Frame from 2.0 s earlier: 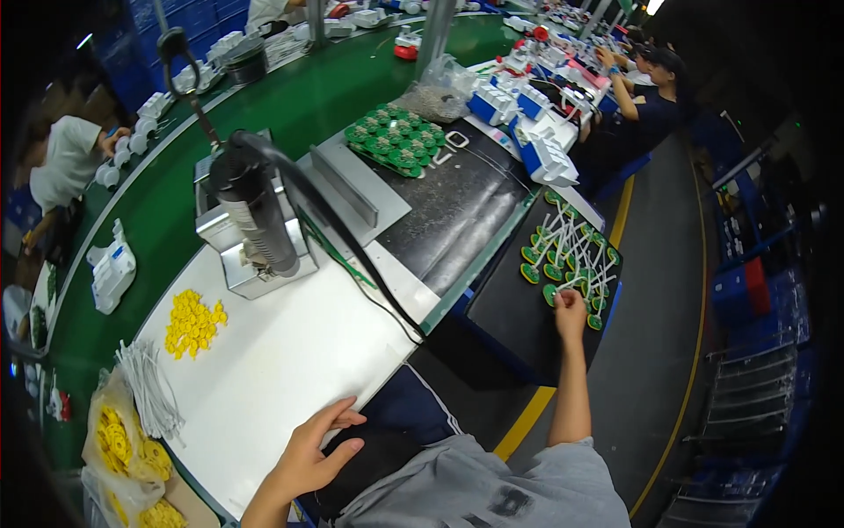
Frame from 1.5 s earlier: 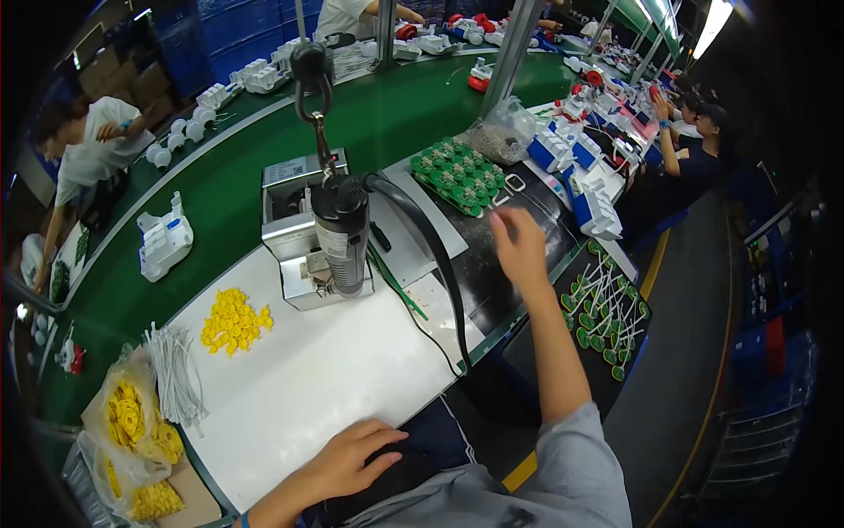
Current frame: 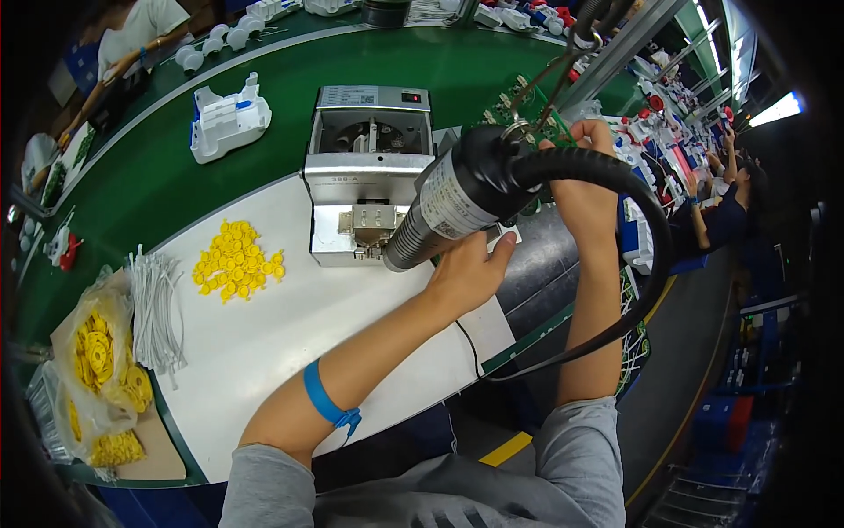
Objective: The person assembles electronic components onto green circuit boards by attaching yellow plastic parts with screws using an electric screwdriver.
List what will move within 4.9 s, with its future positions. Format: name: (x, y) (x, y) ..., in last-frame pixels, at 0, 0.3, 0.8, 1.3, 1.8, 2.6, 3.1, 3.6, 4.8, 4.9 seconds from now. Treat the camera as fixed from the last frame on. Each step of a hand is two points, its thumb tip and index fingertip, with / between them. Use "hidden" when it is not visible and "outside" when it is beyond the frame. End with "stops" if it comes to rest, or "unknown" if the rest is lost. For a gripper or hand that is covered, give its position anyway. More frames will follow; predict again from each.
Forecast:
green circuit board panel: (530, 121) (531, 127) (539, 169) (573, 218) (682, 311) (556, 224) (543, 161) (544, 170) (601, 244) (638, 274)
black electric screwdriver: (459, 198) (456, 198) (454, 196) (438, 201) (378, 193) (378, 193) (428, 198) (455, 196) (425, 193) (425, 193)
left hand: (510, 241)/(469, 190) (513, 245)/(484, 189) (516, 243)/(489, 186) (502, 246)/(501, 203) (583, 388)/(594, 381) (594, 261)/(586, 219) (515, 234)/(489, 177) (490, 254)/(459, 190) (524, 277)/(535, 262) (559, 328)/(577, 316)
right hand: (548, 144)/(569, 138) (546, 149)/(566, 139) (559, 171)/(564, 143) (602, 217)/(602, 197) (690, 337)/(698, 317) (614, 244)/(620, 229) (565, 191)/(573, 166) (532, 189)/(545, 170) (625, 269)/(622, 259) (657, 301)/(655, 289)

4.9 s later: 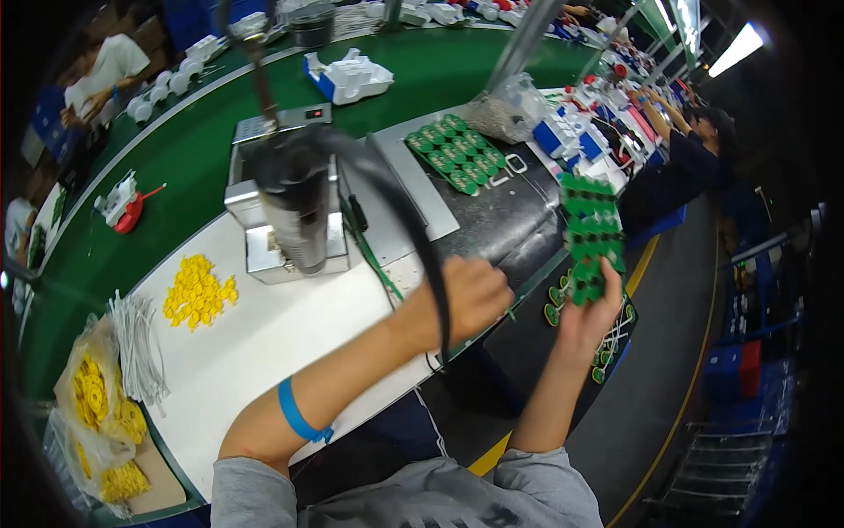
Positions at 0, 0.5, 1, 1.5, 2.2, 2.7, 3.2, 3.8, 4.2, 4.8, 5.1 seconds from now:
green circuit board panel: (592, 238) (633, 292) (504, 230) stops
green circuit board panel: (456, 153) (456, 153) (456, 153) (461, 144) (411, 152) (401, 150) (403, 153) (456, 185) (516, 207) (573, 243) (652, 304)
black electric screwdriver: (295, 201) (295, 201) (295, 201) (295, 201) (340, 200) (345, 200) (348, 203) (337, 204) (317, 201) (280, 199) (280, 199)
left hand: (491, 310)/(507, 294) (549, 316)/(553, 307) (480, 328)/(497, 318) (464, 326)/(481, 318) (401, 250)/(362, 194) (398, 253)/(363, 198) (402, 253)/(367, 198) (409, 257)/(381, 194) (418, 244)/(428, 219) (509, 267)/(505, 271) (541, 337)/(550, 321)
right hand: (608, 263)/(605, 250) (643, 311)/(646, 300) (576, 227)/(578, 241) (479, 149)/(510, 144) (433, 148)/(465, 146) (424, 149)/(456, 144) (426, 154)/(457, 148) (490, 181)/(480, 175) (566, 215)/(554, 204) (614, 275)/(623, 261) (672, 338)/(672, 327)

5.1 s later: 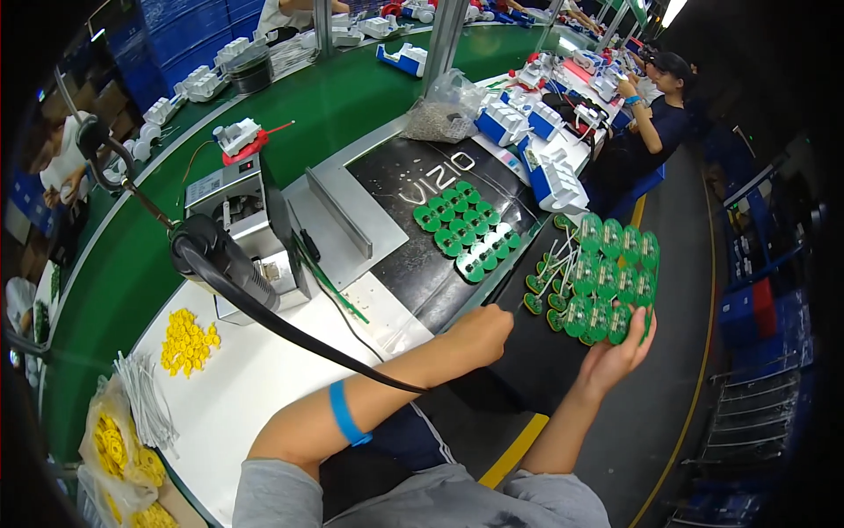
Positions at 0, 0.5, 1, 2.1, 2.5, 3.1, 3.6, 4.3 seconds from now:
green circuit board panel: (612, 280) (523, 251) (408, 265) (345, 227) (355, 214) (434, 198) (611, 297) (504, 297)
black electric screwdriver: (222, 264) (222, 264) (222, 264) (276, 227) (264, 240) (257, 233) (221, 267) (221, 267)
left hand: (505, 335)/(513, 316) (464, 315)/(469, 275) (349, 277)/(353, 251) (345, 290)/(306, 250) (348, 292)/(306, 245) (352, 274)/(349, 253) (498, 360)/(507, 350) (481, 302)/(488, 285)
right hand: (646, 311)/(646, 297) (574, 264)/(575, 247) (508, 200)/(425, 200) (327, 198)/(328, 161) (348, 191)/(348, 165) (464, 207)/(455, 190) (626, 317)/(624, 290) (570, 297)/(540, 280)

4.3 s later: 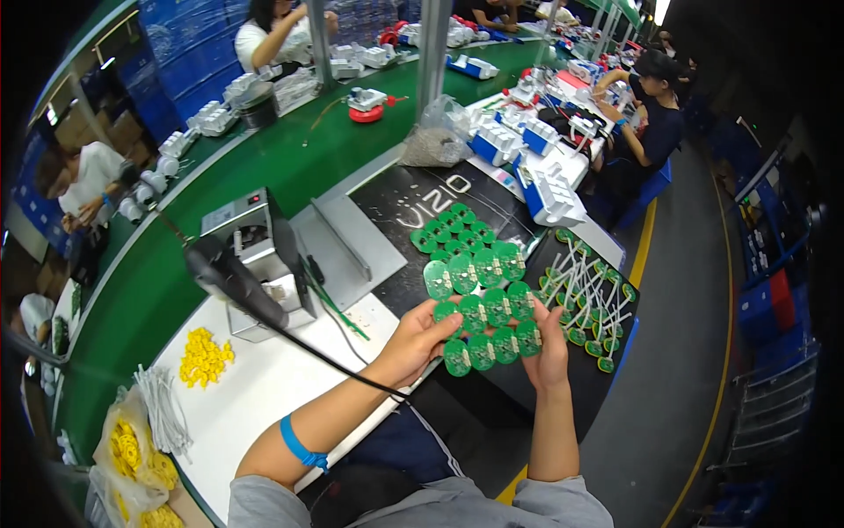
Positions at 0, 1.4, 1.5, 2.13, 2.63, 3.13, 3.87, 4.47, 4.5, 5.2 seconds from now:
green circuit board panel: (483, 308) (383, 317) (386, 313) (381, 317) (371, 320) (372, 329) (394, 329) (410, 313) (412, 314) (414, 325)
green six-board panel section: hidden (442, 296) (448, 295) (433, 270) (423, 252) (451, 240) stops
left hand: (457, 313)/(467, 298) (387, 299)/(393, 298) (394, 302)/(393, 294) (384, 307)/(385, 299) (367, 304)/(376, 297) (351, 304)/(378, 314) (370, 303)/(392, 305) (392, 325)/(393, 309) (393, 326)/(393, 309) (388, 320)/(379, 297)
right hand: (547, 305)/(519, 291) (448, 267)/(435, 281) (454, 268)/(452, 282) (431, 278)/(432, 278) (427, 259)/(445, 261) (424, 263)/(416, 265) (412, 273)/(398, 285) (449, 300)/(445, 279) (447, 306)/(446, 285) (455, 329)/(455, 324)

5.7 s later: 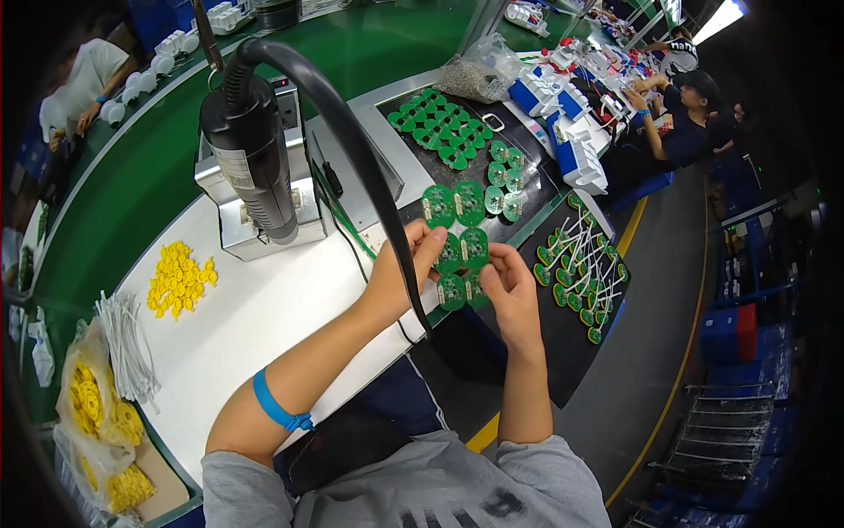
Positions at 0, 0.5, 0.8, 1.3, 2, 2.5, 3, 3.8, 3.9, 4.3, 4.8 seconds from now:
green circuit board panel: (458, 247) (456, 261) (454, 251) (451, 249) (428, 270) (419, 261) (406, 242) (432, 236) (436, 237) (432, 236) (426, 222)
left hand: (442, 232)/(445, 246) (449, 240)/(453, 245) (451, 244)/(449, 239) (452, 262)/(457, 235) (442, 258)/(435, 251) (428, 243)/(424, 233) (404, 217)/(408, 208) (438, 269)/(428, 216) (441, 259)/(432, 228) (422, 229)/(429, 222) (425, 229)/(426, 212)
right hand: (476, 267)/(475, 251) (495, 231)/(464, 233) (469, 221)/(472, 197) (459, 228)/(461, 198) (477, 221)/(484, 192) (453, 245)/(453, 231) (444, 232)/(446, 219) (436, 252)/(441, 219) (442, 249)/(448, 218) (467, 220)/(447, 223) (462, 219)/(457, 214)

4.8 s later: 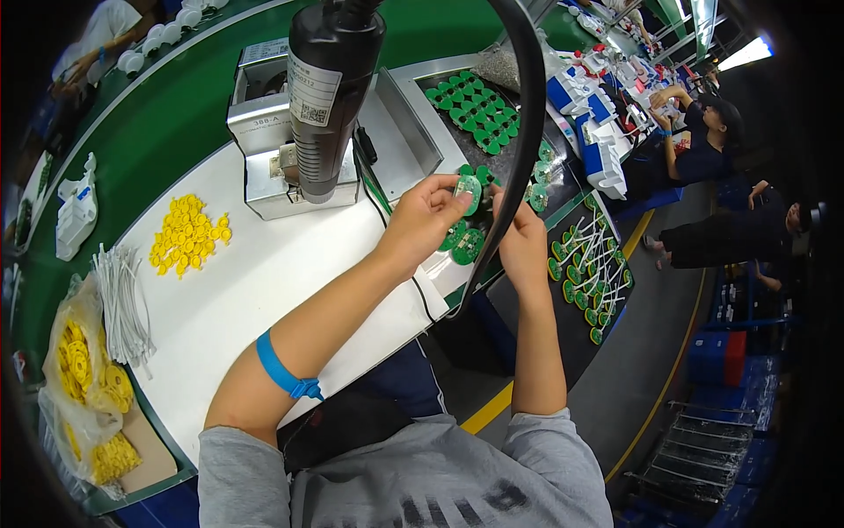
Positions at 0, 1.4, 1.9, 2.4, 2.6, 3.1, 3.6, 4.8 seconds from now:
green six-board panel section: (541, 177) (559, 161) (604, 180) (592, 192) (561, 190) (548, 201) (535, 204) (507, 207)
left hand: (467, 200)/(467, 185) (496, 262)/(508, 232) (537, 193)/(539, 180) (539, 218)/(534, 207) (517, 212)/(507, 201) (502, 174)/(480, 159) (502, 240)/(491, 224) (467, 182)/(473, 199)
right hand: (502, 197)/(495, 192) (543, 164)/(567, 163) (572, 189)/(575, 168) (547, 190)/(542, 164) (529, 188)/(537, 166) (516, 204)/(527, 176) (504, 213)/(524, 186) (524, 191)/(491, 200)

